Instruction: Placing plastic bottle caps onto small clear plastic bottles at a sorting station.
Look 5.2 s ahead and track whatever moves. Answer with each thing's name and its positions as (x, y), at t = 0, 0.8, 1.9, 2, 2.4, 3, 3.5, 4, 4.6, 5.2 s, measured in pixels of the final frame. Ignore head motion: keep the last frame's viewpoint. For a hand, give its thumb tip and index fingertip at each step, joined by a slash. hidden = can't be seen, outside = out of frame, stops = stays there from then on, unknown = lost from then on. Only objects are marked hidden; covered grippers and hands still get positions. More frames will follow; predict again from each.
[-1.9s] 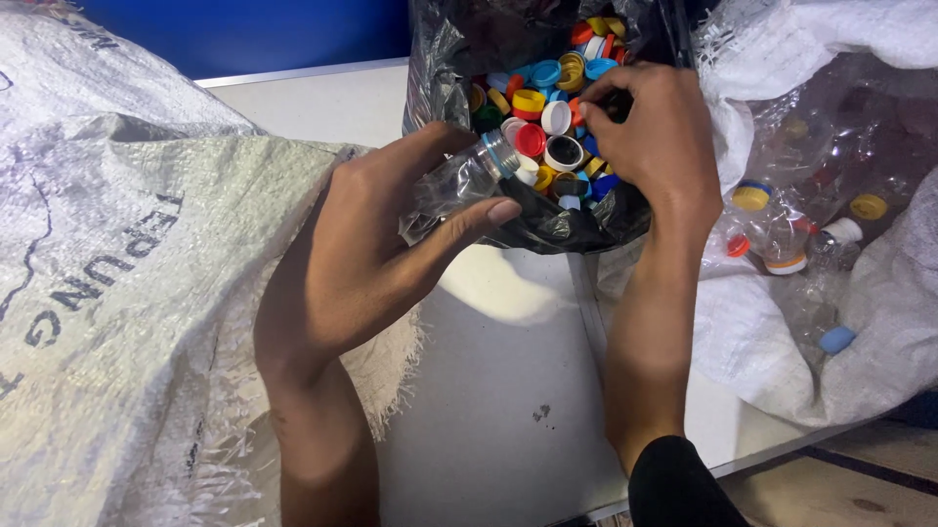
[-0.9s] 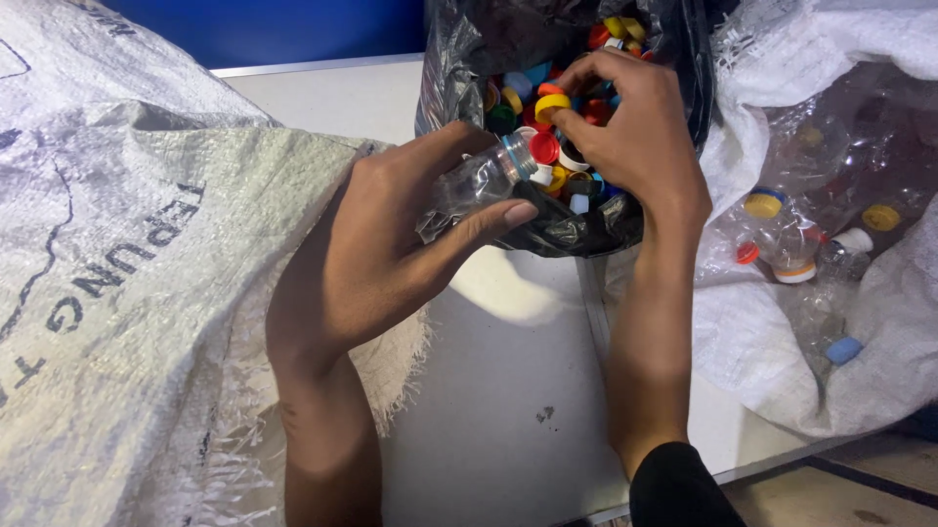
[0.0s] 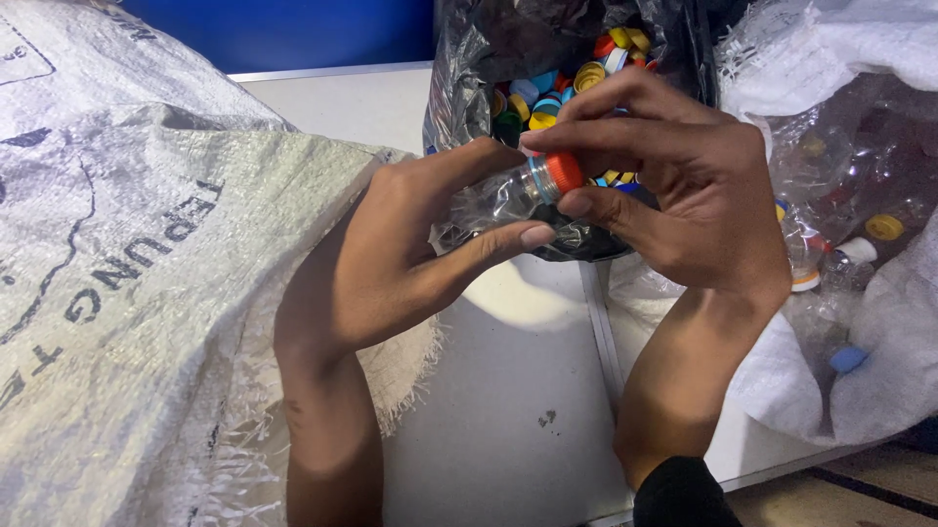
small clear bottle with blue neck ring: (495, 201) (510, 208) (545, 267) (558, 280) (606, 283) (662, 291) (927, 212) hidden hidden hidden
orange bottle cap: (566, 171) (565, 185) (610, 254) (617, 272) (638, 254) (679, 287) outside hidden hidden hidden
white woven sack with black print: (151, 269) (151, 269) (151, 269) (151, 269) (151, 269) (151, 269) (151, 269) (151, 269) outside outside
left hand: (551, 245)/(536, 163) (558, 254)/(549, 162) (580, 322)/(579, 231) (590, 339)/(590, 255) (570, 303)/(614, 243) (631, 290)/(670, 256) (710, 291)/(749, 184) (552, 347)/(536, 235) (95, 269)/(94, 286) (93, 213)/(116, 247)
right hand: (559, 208)/(546, 137) (562, 199)/(556, 139) (596, 267)/(610, 231) (604, 298)/(613, 253) (647, 270)/(622, 244) (696, 252)/(673, 312) outside unknown

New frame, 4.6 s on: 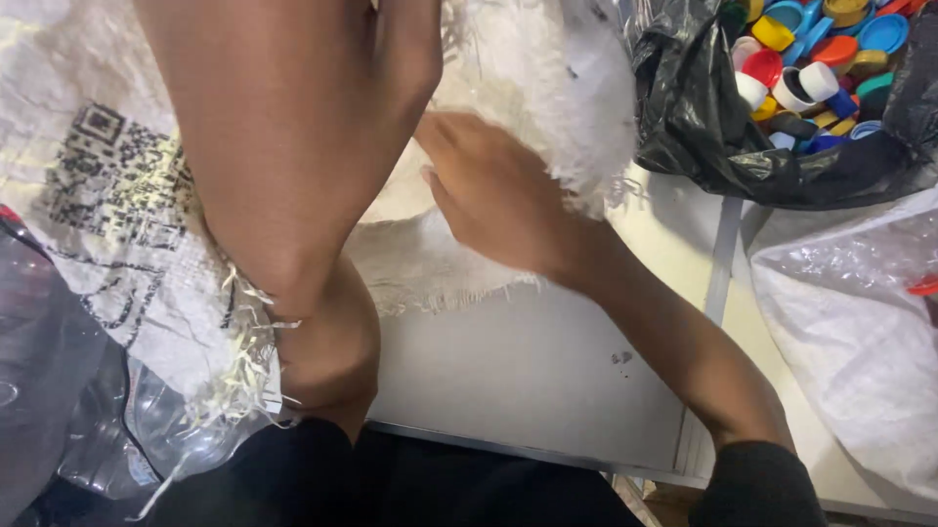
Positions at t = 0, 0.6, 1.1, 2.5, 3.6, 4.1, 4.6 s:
white woven sack with black print: (125, 161) (141, 126) (201, 67) (463, 10) stops
small clear plastic bottle: hidden hidden hidden outside (878, 53) (861, 90) outside
left hand: outside/(377, 12) outside outside (790, 32)/outside (908, 113)/outside (901, 150)/outside outside
right hand: (436, 181)/(416, 137) (439, 119)/(438, 97) (484, 144)/(497, 131) (863, 84)/(887, 51) (918, 99)/outside outside outside

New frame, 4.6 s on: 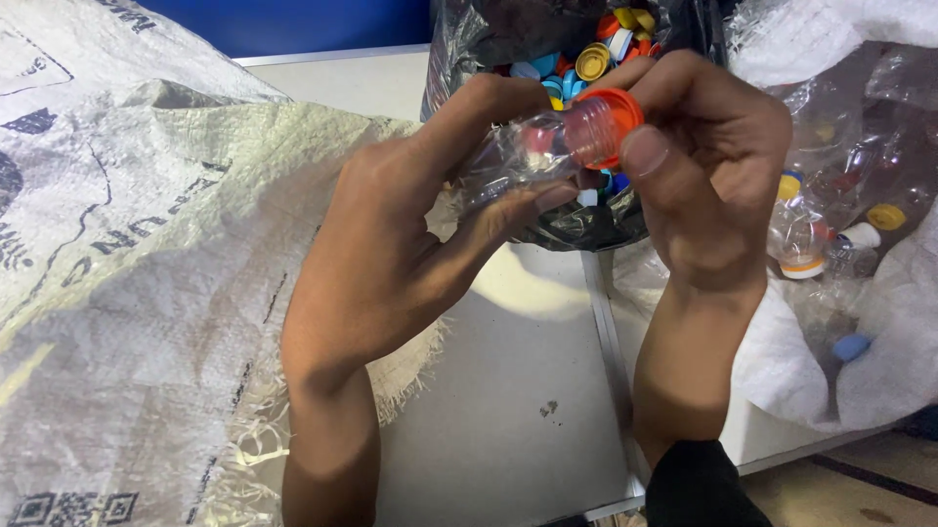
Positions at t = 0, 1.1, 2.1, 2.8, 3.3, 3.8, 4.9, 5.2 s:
small clear plastic bottle: (528, 154) (496, 148) (511, 159) (494, 152) (506, 161) (494, 165) (498, 162) (501, 158)
light blue bottle cap: hidden (591, 76) (592, 137) (607, 33) (607, 33) (607, 33) hidden hidden
orange bottle cap: hidden hidden hidden hidden hidden hidden (591, 82) (581, 100)
left hand: (569, 206)/(539, 112) (535, 186)/(504, 103) (542, 210)/(523, 121) (532, 193)/(508, 111) (537, 200)/(518, 117) (530, 203)/(514, 123) (533, 201)/(509, 124) (544, 194)/(519, 116)
right hand: (644, 148)/(620, 136) (612, 69)/(613, 67) (579, 161)/(602, 70) (604, 115)/(617, 88) (569, 106)/(562, 89) (585, 119)/(580, 95) (602, 86)/(608, 66) (589, 101)/(605, 57)

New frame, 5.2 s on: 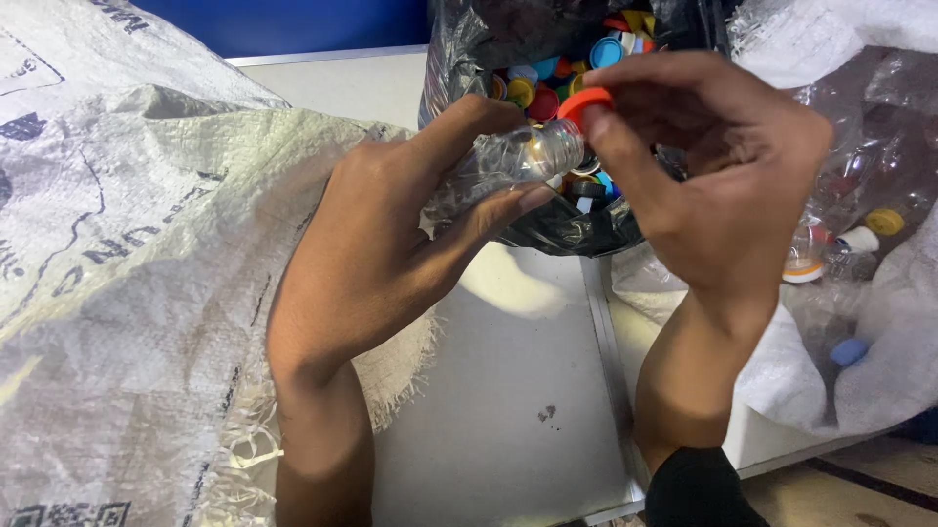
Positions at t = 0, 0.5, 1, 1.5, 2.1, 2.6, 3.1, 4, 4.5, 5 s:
small clear plastic bottle: (507, 164) (510, 177) (514, 191) (491, 204) (525, 209) (500, 219) (506, 228) (642, 241) (934, 131) hidden
orange bottle cap: (585, 107) (585, 153) (590, 180) (570, 209) (607, 198) (556, 200) (577, 215) (710, 225) outside hidden
left hand: (550, 200)/(525, 123) (543, 221)/(528, 128) (545, 235)/(542, 146) (523, 224)/(521, 204) (553, 244)/(540, 169) (527, 248)/(518, 186) (530, 252)/(518, 193) (620, 286)/(656, 175) (625, 261)/(628, 188) (309, 335)/(258, 270)
right hand: (593, 107)/(609, 65) (590, 172)/(620, 93) (575, 191)/(607, 123) (567, 184)/(575, 170) (606, 226)/(604, 141) (579, 182)/(555, 202) (584, 225)/(572, 194) (719, 239)/(702, 227) outside (814, 124)/(793, 128)

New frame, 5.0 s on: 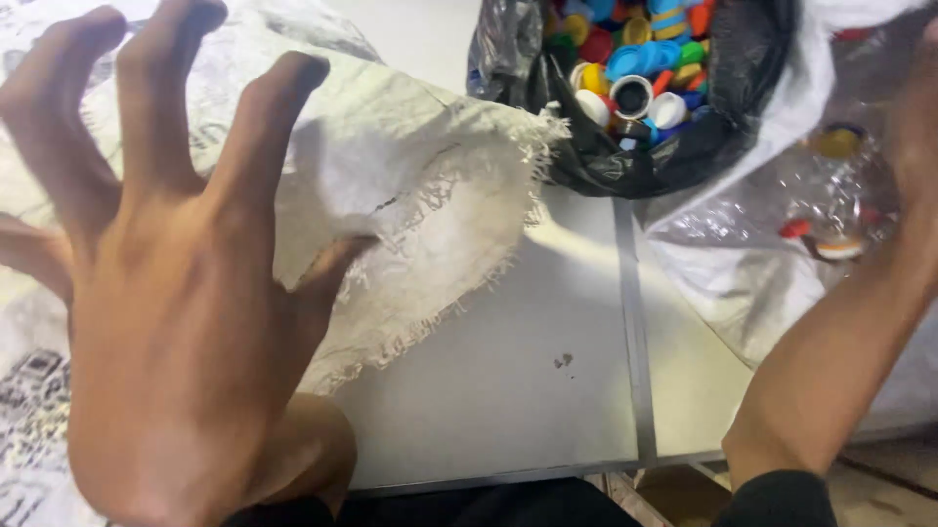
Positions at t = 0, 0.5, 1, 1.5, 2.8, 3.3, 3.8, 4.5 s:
white woven sack with black print: (308, 190) outside outside (114, 113) stops
small clear bottle with yellow neck ring: hidden hidden hidden (472, 243) (484, 87) (494, 92) (512, 136) (516, 141)
mustard yellow bottle cap: hidden hidden hidden hidden hidden (600, 22) (593, 92) (600, 99)
left hand: (343, 199)/(298, 109) (113, 116)/(123, 119) (78, 67)/outside (464, 246)/(450, 22) (477, 157)/(477, 71) (481, 161)/(474, 64) (512, 199)/(517, 79) (532, 213)/(535, 117)
right hand: (926, 54)/(897, 63) (231, 188)/(208, 155) (247, 126)/(242, 97) (460, 282)/(438, 215) (585, 61)/(592, 22) (603, 49)/(614, 25) (596, 134)/(601, 52) (604, 127)/(599, 61)

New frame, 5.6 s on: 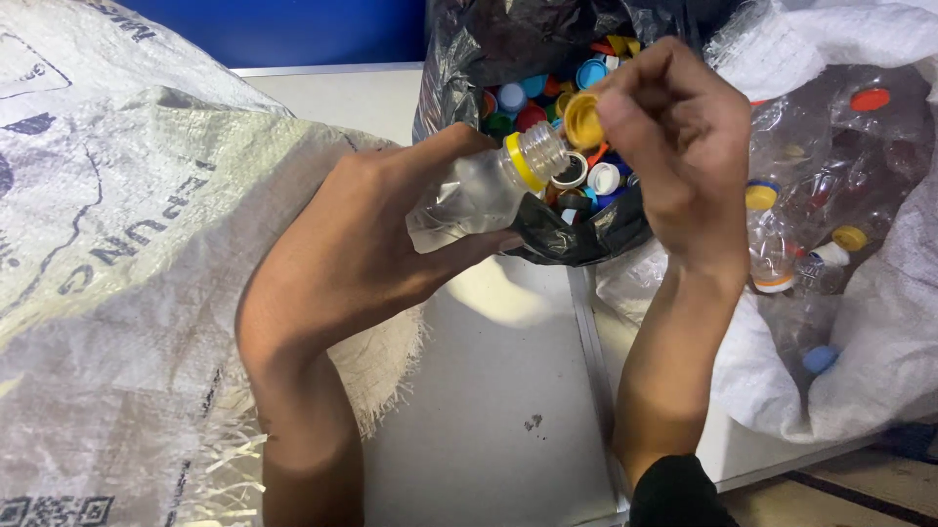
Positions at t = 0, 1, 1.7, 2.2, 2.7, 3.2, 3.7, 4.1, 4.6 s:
small clear bottle with yellow neck ring: (481, 189) (487, 208) (532, 227) (490, 190) (496, 200) (498, 202) (504, 209) (506, 215) (507, 223)
bright yellow bottle cap: hidden (558, 169) (614, 204) (550, 240) (532, 236) (581, 186) (585, 163) (584, 184) (583, 192)
left hand: (511, 249)/(501, 149) (506, 267)/(495, 183) (541, 285)/(538, 191) (515, 248)/(503, 151) (520, 256)/(510, 175) (524, 259)/(512, 173) (534, 267)/(511, 188) (540, 275)/(535, 182) (531, 282)/(534, 180)
right hand: (603, 110)/(603, 109) (567, 199)/(560, 132) (722, 209)/(672, 221) (585, 236)/(603, 187) (531, 252)/(556, 202) (569, 218)/(573, 165) (592, 195)/(617, 127) (584, 212)/(584, 142) (576, 217)/(574, 149)

